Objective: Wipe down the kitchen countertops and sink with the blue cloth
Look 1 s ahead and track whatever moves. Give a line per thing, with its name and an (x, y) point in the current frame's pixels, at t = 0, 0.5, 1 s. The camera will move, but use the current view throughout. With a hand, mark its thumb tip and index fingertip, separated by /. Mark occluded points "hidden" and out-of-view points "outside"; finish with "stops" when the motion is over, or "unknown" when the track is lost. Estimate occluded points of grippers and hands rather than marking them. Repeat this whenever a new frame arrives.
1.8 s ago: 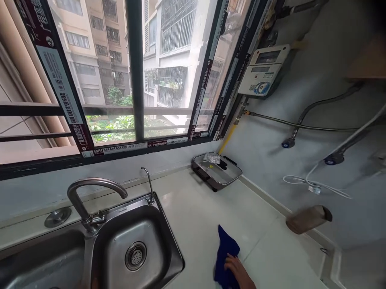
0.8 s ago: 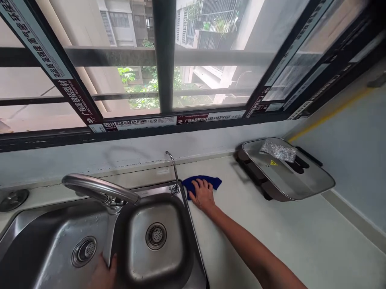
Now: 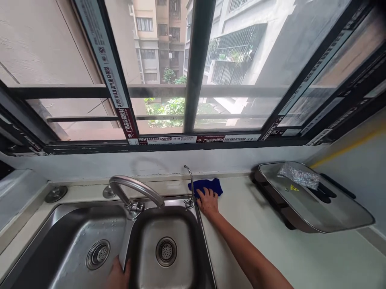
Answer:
blue cloth: (206, 188) (220, 236) outside
right hand: (200, 199)/(197, 190) (217, 254)/(210, 238) outside

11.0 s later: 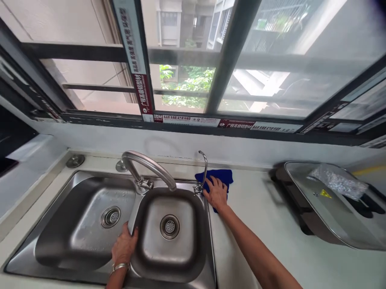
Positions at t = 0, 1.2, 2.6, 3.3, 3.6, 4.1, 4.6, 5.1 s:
blue cloth: (216, 181) (212, 205) (212, 195) (200, 179) (198, 179) (199, 177) (212, 186) (237, 243)
right hand: (205, 189)/(205, 179) (198, 213)/(196, 202) (207, 210)/(202, 204) (198, 180)/(195, 181) (194, 184)/(189, 170) (198, 183)/(192, 168) (207, 187)/(207, 177) (234, 251)/(232, 233)

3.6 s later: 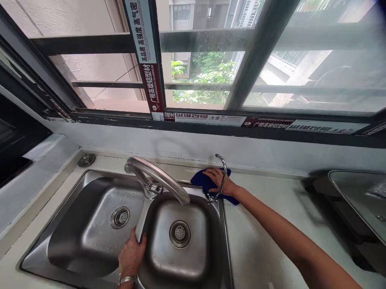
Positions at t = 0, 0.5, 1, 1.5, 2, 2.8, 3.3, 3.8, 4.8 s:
blue cloth: (212, 184) (214, 182) (229, 193) (261, 266) (248, 229) (233, 187) (225, 187) (234, 228) hidden
right hand: (208, 189)/(203, 173) (212, 189)/(206, 171) (223, 194)/(224, 183) (257, 276)/(255, 253) unknown

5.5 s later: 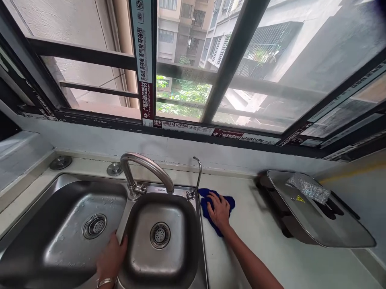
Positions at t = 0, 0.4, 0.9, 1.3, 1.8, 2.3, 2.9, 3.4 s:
blue cloth: (215, 207) (201, 183) (209, 194) (220, 258) outside outside outside outside
left hand: (124, 235)/(116, 234) (125, 233)/(115, 234) (126, 234)/(117, 234) (124, 237)/(118, 234) (127, 235)/(118, 234) (133, 246)/(121, 232) outside outside
right hand: (210, 203)/(207, 197) (196, 183)/(193, 178) (203, 190)/(201, 185) (216, 255)/(210, 247) outside outside outside (218, 256)/(211, 243)

